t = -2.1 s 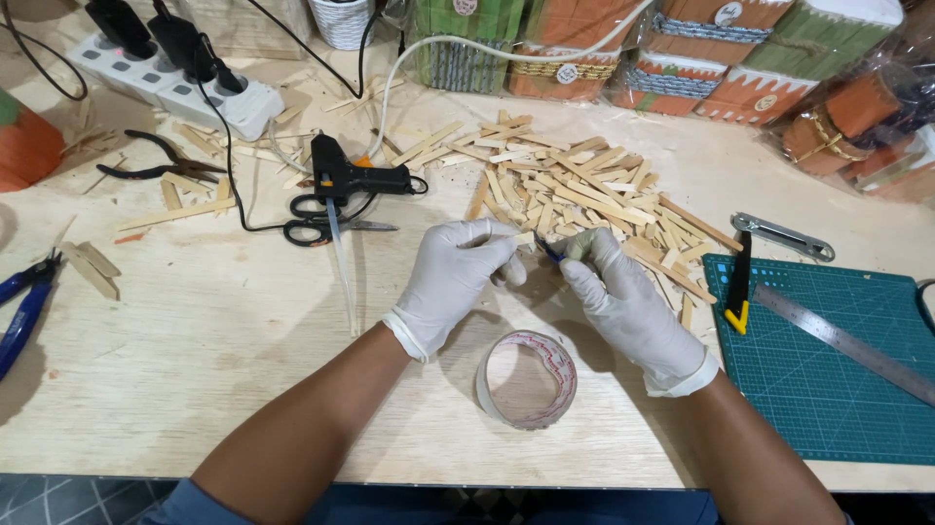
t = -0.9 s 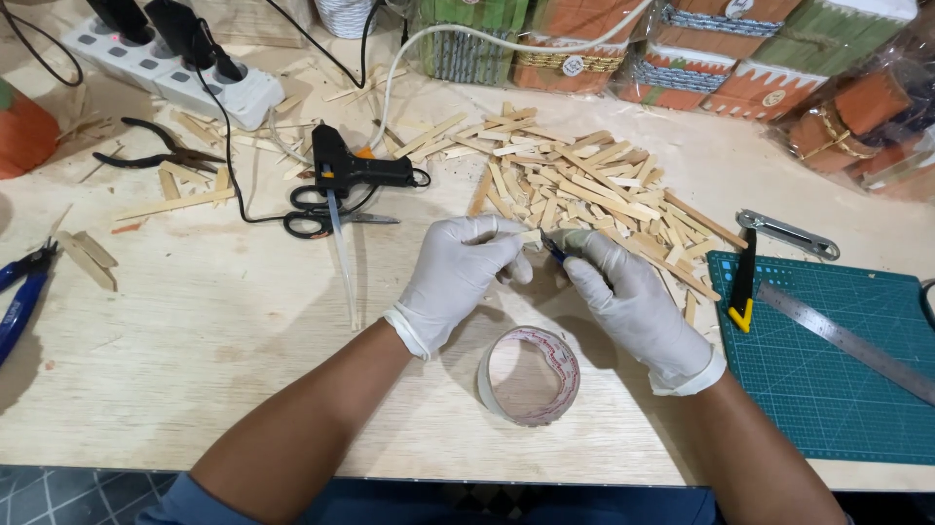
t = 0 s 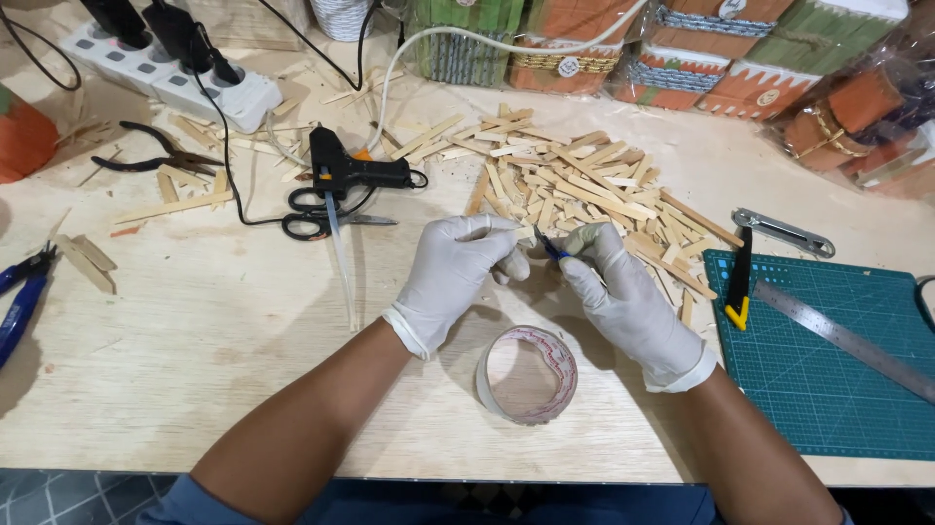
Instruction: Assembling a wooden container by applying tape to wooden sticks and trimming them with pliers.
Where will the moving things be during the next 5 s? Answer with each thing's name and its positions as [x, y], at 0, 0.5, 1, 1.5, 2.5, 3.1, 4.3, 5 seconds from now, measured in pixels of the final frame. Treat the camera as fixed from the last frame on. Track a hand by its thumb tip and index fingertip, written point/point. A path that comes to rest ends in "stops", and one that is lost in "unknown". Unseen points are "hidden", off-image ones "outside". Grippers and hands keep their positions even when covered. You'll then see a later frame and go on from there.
cardboard tape ring with wooden slats: [526, 375] [526, 375] [526, 375] [526, 375] [526, 375] [526, 375] [544, 398] [535, 389]
blue-handled cutting pliers: [554, 249] [556, 252] [556, 251] [554, 253] [610, 233] [586, 250] [602, 300] [602, 300]
short wooden stick: [523, 233] [526, 235] [527, 239] [527, 241] [551, 231] [530, 241] [578, 428] [552, 429]
left hand: [520, 241]/[530, 235] [521, 246]/[534, 239] [524, 256]/[538, 244] [525, 256]/[537, 243] [535, 232]/[535, 220] [516, 236]/[514, 229] [562, 470]/[555, 432] [538, 443]/[539, 416]
right hand: [563, 264]/[565, 254] [555, 265]/[559, 254] [560, 267]/[561, 267] [557, 267]/[557, 273] [562, 234]/[565, 247] [569, 251]/[588, 228] [580, 443]/[593, 431] [570, 411]/[575, 427]

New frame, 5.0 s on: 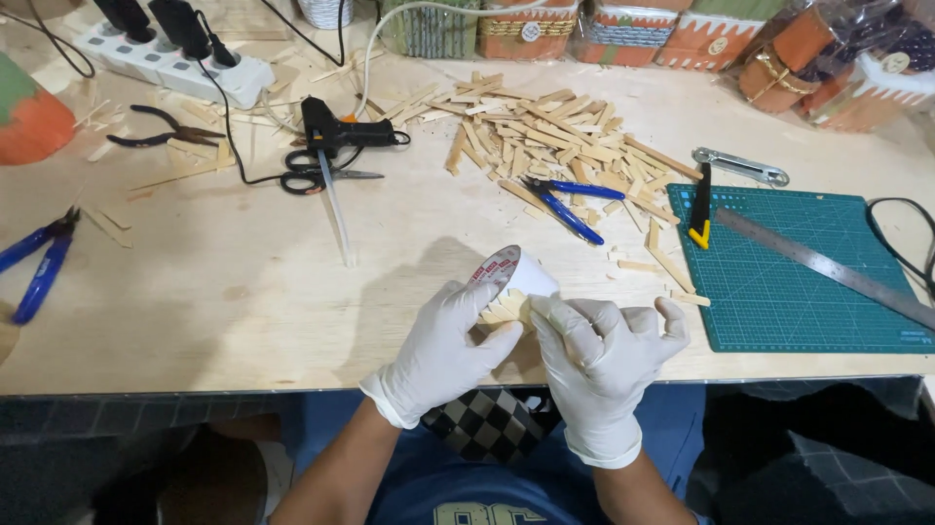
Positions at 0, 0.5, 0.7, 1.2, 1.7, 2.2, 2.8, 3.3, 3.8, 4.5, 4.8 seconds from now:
cardboard tape ring with wooden slats: [511, 287] [500, 298] [501, 299] [504, 300] [502, 301] [491, 270] [490, 260] stops
short wooden stick: [524, 308] [511, 314] [512, 316] [508, 312] [513, 318] [558, 285] [389, 197] [250, 108] [251, 118] [312, 111] [322, 122]
black hot glue gun: [336, 130] [336, 130] [336, 130] [336, 130] [336, 130] [336, 130] [336, 130] [328, 127] [347, 111] [409, 115] [409, 122]
left hand: [515, 325]/[514, 305] [493, 309]/[480, 333] [496, 313]/[497, 309] [502, 316]/[500, 314] [500, 317]/[504, 307] [527, 309]/[522, 278] [397, 203]/[384, 180] [219, 101]/[216, 101] [226, 123]/[226, 127] [295, 104]/[293, 114] [309, 117]/[304, 125]
right hand: [541, 294]/[542, 300] [551, 327]/[550, 311] [528, 339]/[538, 322] [525, 337]/[533, 326] [548, 331]/[548, 317] [571, 296]/[574, 290] [410, 214]/[416, 201] [336, 132]/[336, 99] [353, 136]/[341, 94] [387, 125]/[400, 153] [386, 134]/[398, 157]

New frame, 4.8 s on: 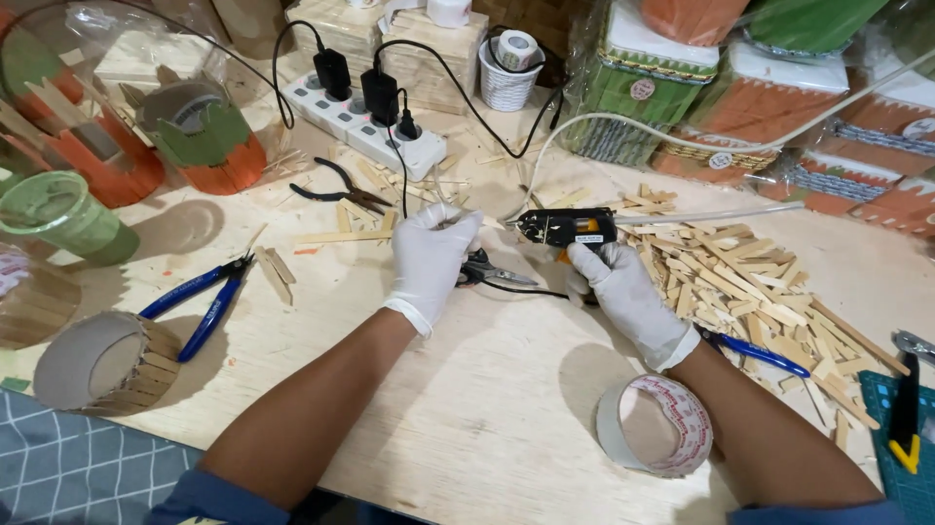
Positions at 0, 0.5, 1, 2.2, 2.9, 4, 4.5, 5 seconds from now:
short wooden stick: [492, 222] [492, 228] [493, 231] [490, 230] [482, 228] [481, 226] [426, 169] [443, 174]
black hot glue gun: [570, 229] [566, 231] [565, 233] [561, 238] [557, 245] [547, 248] [541, 201] [512, 215]
left hand: [481, 215]/[473, 221] [484, 217]/[477, 221] [484, 222]/[478, 220] [483, 220]/[478, 228] [473, 221]/[467, 230] [466, 211]/[459, 218] [404, 165]/[402, 174] [420, 169]/[417, 176]
right hand: [554, 247]/[560, 273] [560, 251]/[567, 274] [557, 252]/[566, 275] [555, 260]/[566, 284] [549, 265]/[564, 291] [534, 266]/[535, 256] [548, 235]/[545, 202] [535, 234]/[542, 203]

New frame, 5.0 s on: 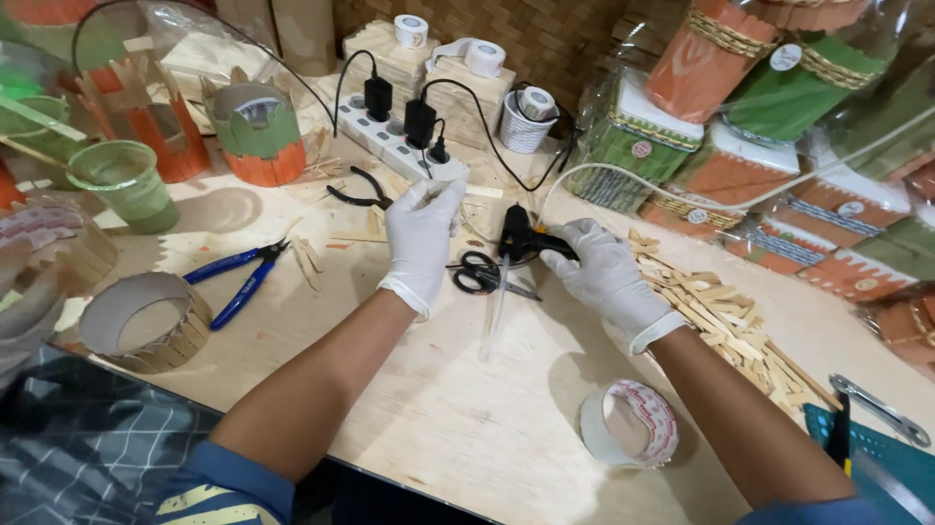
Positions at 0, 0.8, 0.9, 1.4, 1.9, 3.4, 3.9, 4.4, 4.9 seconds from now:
cardboard tape ring with wooden slats: [630, 424] [630, 424] [630, 424] [672, 443] [675, 437] [647, 388] [643, 388] [645, 388] [653, 387]
short wooden stick: [482, 191] [670, 375] [686, 421] [727, 518] [724, 499] [713, 416] [705, 404] [700, 403] [689, 401]
left hand: [463, 184]/[459, 190] [666, 347]/[661, 348] [695, 401]/[692, 396] [781, 515]/[783, 499] [791, 492]/[796, 481] [687, 435]/[693, 405] [672, 435]/[676, 403] [680, 430]/[677, 409] [681, 414]/[679, 403]
right hand: [545, 256]/[552, 231] [694, 364]/[685, 365] [704, 405]/[695, 401] [733, 524]/[728, 514] [724, 511]/[726, 503] [721, 424]/[731, 418] [723, 418]/[727, 409] [716, 416]/[720, 407] [715, 415]/[720, 409]

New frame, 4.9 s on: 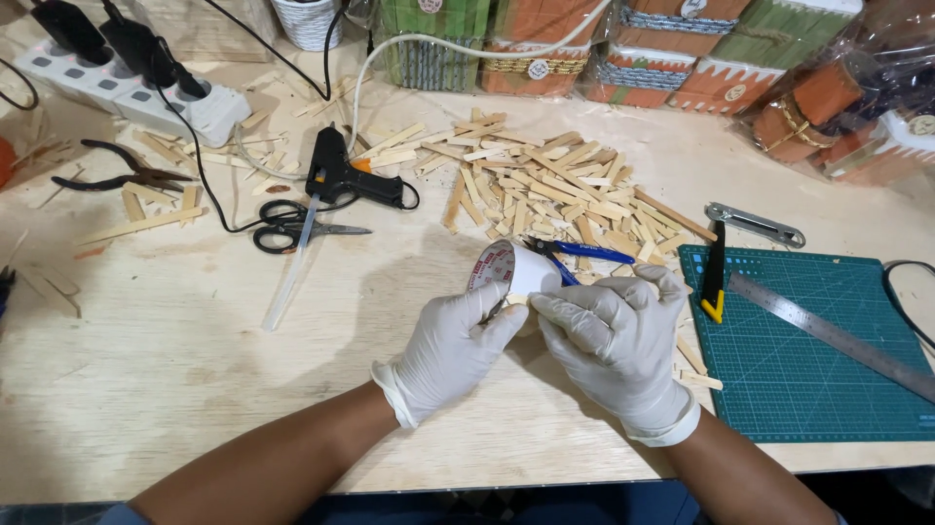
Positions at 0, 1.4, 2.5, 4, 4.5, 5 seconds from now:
cardboard tape ring with wooden slats: [514, 283] [518, 287] [516, 287] [511, 301] [516, 283] [535, 304]
short wooden stick: [519, 299] [522, 303] [520, 301] [517, 314] [523, 323] hidden
left hand: [519, 313]/[520, 300] [521, 315]/[524, 297] [521, 305]/[520, 272] [518, 320]/[514, 315] [530, 320]/[527, 301] [540, 346]/[549, 332]
right hand: [541, 308]/[540, 301] [533, 309]/[582, 295] [550, 291]/[565, 287] [530, 317]/[561, 278] [579, 288]/[597, 267] [666, 234]/[643, 236]

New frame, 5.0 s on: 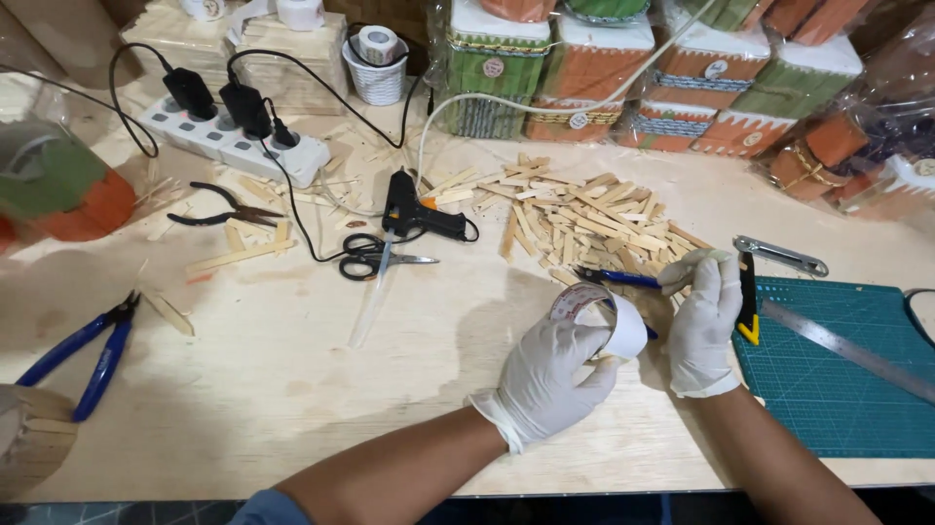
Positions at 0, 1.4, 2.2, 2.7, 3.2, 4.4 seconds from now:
cardboard tape ring with wooden slats: [600, 322] [575, 302] [571, 296] [564, 298] [579, 355] [561, 377]
short wooden stick: hidden [584, 328] [581, 309] [572, 311] hidden hidden
left hand: [610, 357]/[616, 345] [587, 330]/[586, 304] [584, 327]/[586, 285] [584, 331]/[580, 283] [587, 402]/[611, 370] [513, 268]/[531, 263]
right hand: [708, 262]/[687, 264] [589, 334]/[630, 319] [659, 272]/[639, 287] [698, 255]/[660, 275] [691, 252]/[665, 287] [605, 249]/[612, 236]

